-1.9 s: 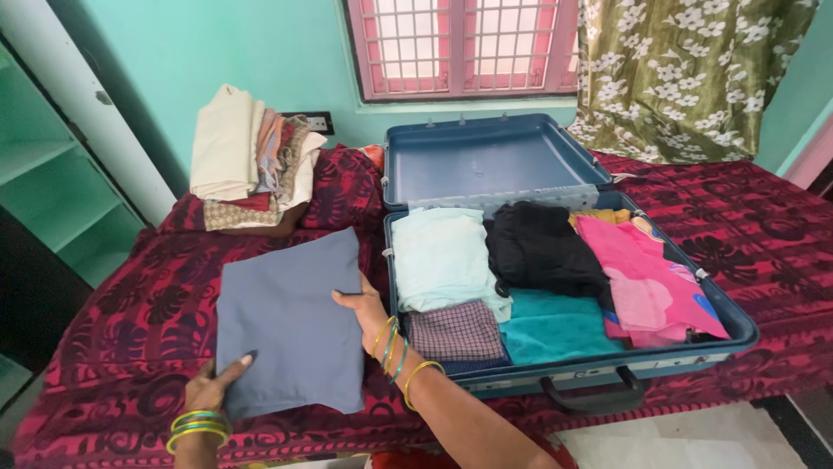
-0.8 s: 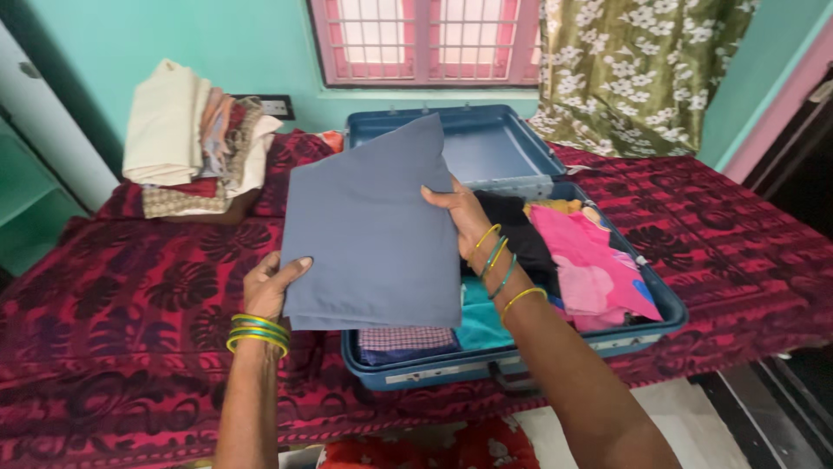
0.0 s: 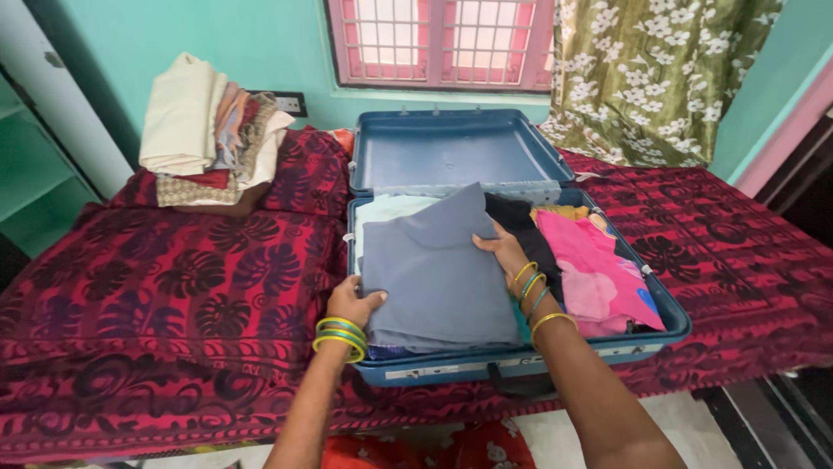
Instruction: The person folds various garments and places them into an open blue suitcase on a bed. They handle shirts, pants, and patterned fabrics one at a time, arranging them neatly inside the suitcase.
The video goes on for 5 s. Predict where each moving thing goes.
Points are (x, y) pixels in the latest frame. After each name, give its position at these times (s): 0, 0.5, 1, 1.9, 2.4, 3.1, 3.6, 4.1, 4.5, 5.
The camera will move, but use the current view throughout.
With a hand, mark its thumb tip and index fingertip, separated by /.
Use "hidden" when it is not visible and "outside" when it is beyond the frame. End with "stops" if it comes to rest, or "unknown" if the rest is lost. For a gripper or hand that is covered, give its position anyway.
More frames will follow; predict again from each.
left hand: (384, 296)/(362, 277) (412, 325)/(407, 261) (402, 361)/(410, 284) (414, 294)/(400, 251) (423, 283)/(403, 246) (419, 291)/(402, 252) (415, 337)/(403, 282) (399, 314)/(390, 275) (305, 267)/(293, 232) (186, 186)/(160, 168)
right hand: (474, 240)/(474, 218) (452, 329)/(434, 269) (460, 356)/(434, 289) (433, 270)/(436, 234) (437, 265)/(441, 235) (438, 271)/(443, 239) (470, 347)/(458, 280) (468, 301)/(460, 265) (387, 222)/(376, 210) (279, 162)/(281, 157)

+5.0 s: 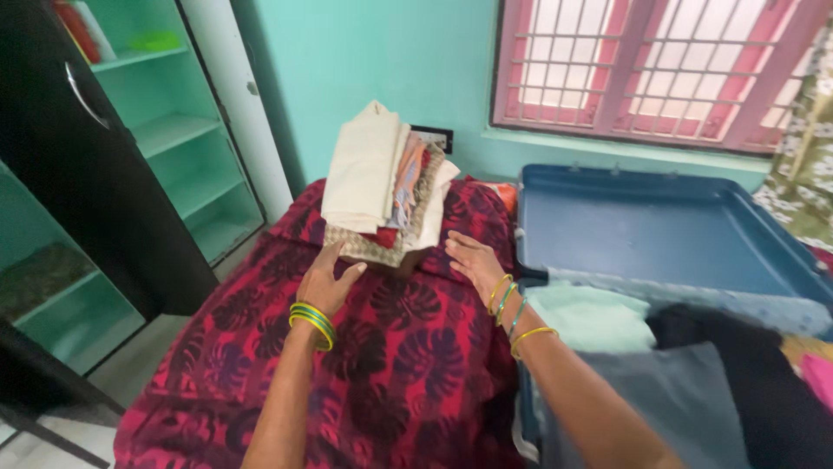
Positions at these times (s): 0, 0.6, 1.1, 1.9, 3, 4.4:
folded cream cloth: (363, 169) (363, 169) (356, 173) (353, 172) (361, 311) (406, 360)
orange and grey plaid cloth: (407, 179) (407, 179) (399, 179) (400, 181) (425, 340) (431, 313)
bundle of red, gold-patterned and white cloths: (381, 240) (381, 240) (377, 241) (373, 242) (357, 441) (493, 352)
folded brown cloth: (405, 266) (405, 266) (397, 270) (392, 275) outside hidden
left hand: (361, 266)/(339, 240) (327, 219)/(305, 220) (338, 217)/(320, 213) (337, 222)/(327, 212) (307, 388)/(286, 353) (375, 367)/(352, 321)
right hand: (454, 246)/(451, 235) (428, 211)/(440, 211) (412, 215)/(410, 211) (407, 226)/(403, 217) (417, 406)/(413, 371) (429, 364)/(433, 334)

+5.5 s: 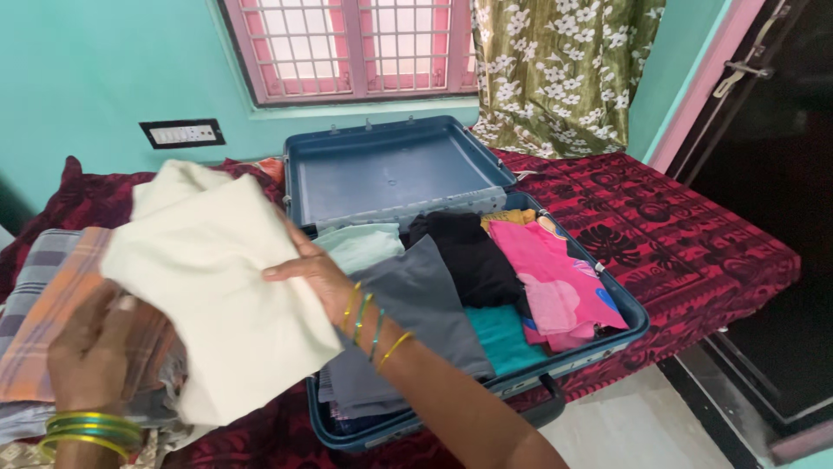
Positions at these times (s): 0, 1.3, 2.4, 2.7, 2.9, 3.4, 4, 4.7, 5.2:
folded cream cloth: (221, 289) (571, 228) (604, 206) (560, 207) (548, 201) (520, 215) (513, 215) (502, 225) (505, 235)
left hand: (128, 300)/(114, 286) (527, 211)/(505, 189) (505, 260)/(494, 224) (478, 233)/(448, 200) (464, 212)/(436, 185) (449, 216)/(434, 198) (491, 235)/(474, 217) (486, 242)/(472, 225) (466, 261)/(462, 246)
right hand: (268, 280)/(269, 210) (570, 230)/(565, 194) (611, 194)/(594, 183) (588, 200)/(583, 190) (579, 209)/(579, 188) (559, 214)/(581, 188) (514, 234)/(505, 227) (523, 238)/(507, 228) (543, 262)/(522, 253)

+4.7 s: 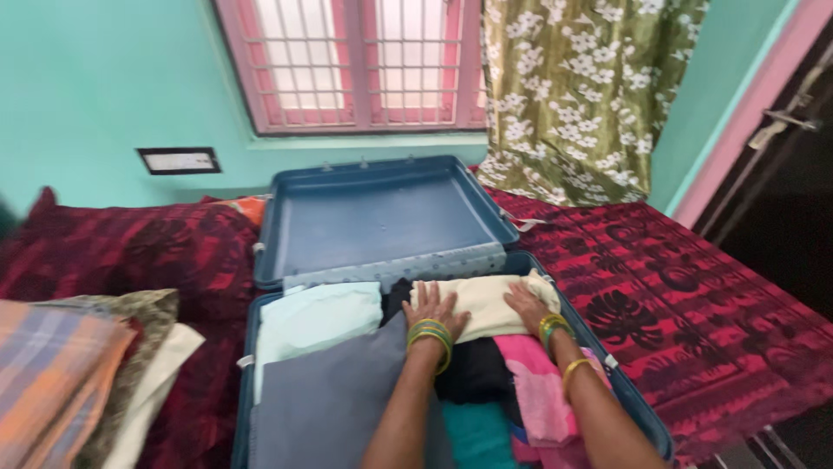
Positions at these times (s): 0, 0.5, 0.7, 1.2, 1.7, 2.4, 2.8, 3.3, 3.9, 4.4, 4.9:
orange and grey plaid cloth: (55, 378) (55, 378) (55, 378) (55, 378) (55, 378) (52, 380) (53, 383) (66, 373) (161, 364) (244, 362) (165, 378)
left hand: (466, 315)/(452, 292) (443, 336)/(440, 316) (426, 354)/(424, 325) (175, 378)/(147, 329) outside outside outside outside outside/(11, 412) outside/(18, 426) outside
right hand: (515, 303)/(496, 290) (535, 338)/(511, 323) (527, 333)/(516, 317) (356, 363)/(348, 338) (113, 462)/(129, 409) (85, 460)/(118, 408) outside/(111, 416) (120, 433)/(152, 393) (167, 388)/(104, 404) (256, 371)/(253, 345) (154, 420)/(157, 377)

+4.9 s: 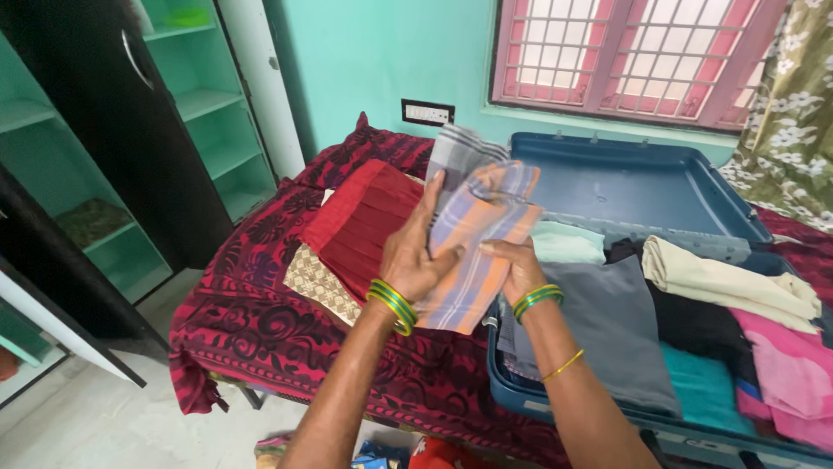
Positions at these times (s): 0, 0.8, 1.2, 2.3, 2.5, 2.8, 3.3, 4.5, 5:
orange and grey plaid cloth: (475, 234) (262, 319) (335, 430) hidden hidden hidden hidden hidden hidden
bundle of red, gold-patterned and white cloths: (362, 228) (362, 228) (362, 228) (386, 228) (386, 230) (388, 233) (386, 235) (407, 263) (439, 268)
left hand: (458, 254)/(430, 174) (262, 329)/(256, 257) (315, 448)/(331, 398) (362, 219)/(333, 193) (360, 234)/(327, 207) (359, 240)/(326, 218) (358, 240)/(320, 222) (380, 273)/(336, 252) (434, 314)/(419, 264)
right hand: (489, 248)/(488, 226) (408, 270)/(418, 238) (367, 294)/(374, 249) (430, 254)/(436, 234) (433, 260)/(435, 245) (427, 261)/(438, 239) (429, 256)/(436, 245) (457, 274)/(452, 258) (479, 287)/(474, 285)

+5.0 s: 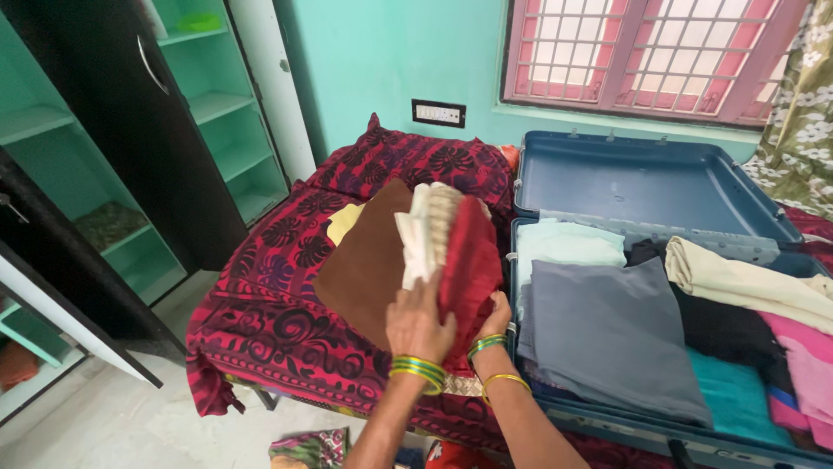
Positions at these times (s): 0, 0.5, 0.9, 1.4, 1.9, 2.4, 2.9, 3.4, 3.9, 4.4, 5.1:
bundle of red, gold-patterned and white cloths: (458, 271) (461, 272) (432, 284) (412, 293) (400, 310) (348, 362) outside outside outside hidden hidden
folded brown cloth: (364, 261) (364, 261) (364, 261) (364, 261) (364, 261) (364, 261) (364, 261) (364, 261) (364, 261) (378, 262) (437, 209)
left hand: (451, 318)/(436, 267) (449, 317)/(435, 267) (415, 292)/(379, 252) (382, 307)/(373, 283) (371, 319)/(364, 296) (308, 368)/(307, 345) outside outside (334, 371)/(318, 352) (374, 296)/(363, 286) (392, 267)/(362, 240)
right hand: (494, 289)/(490, 286) (490, 293)/(487, 291) (475, 291)/(470, 279) (459, 306)/(460, 276) (445, 328)/(453, 281) (391, 391)/(396, 321) outside outside (385, 370)/(389, 335) (395, 348)/(403, 277) (462, 208)/(469, 172)

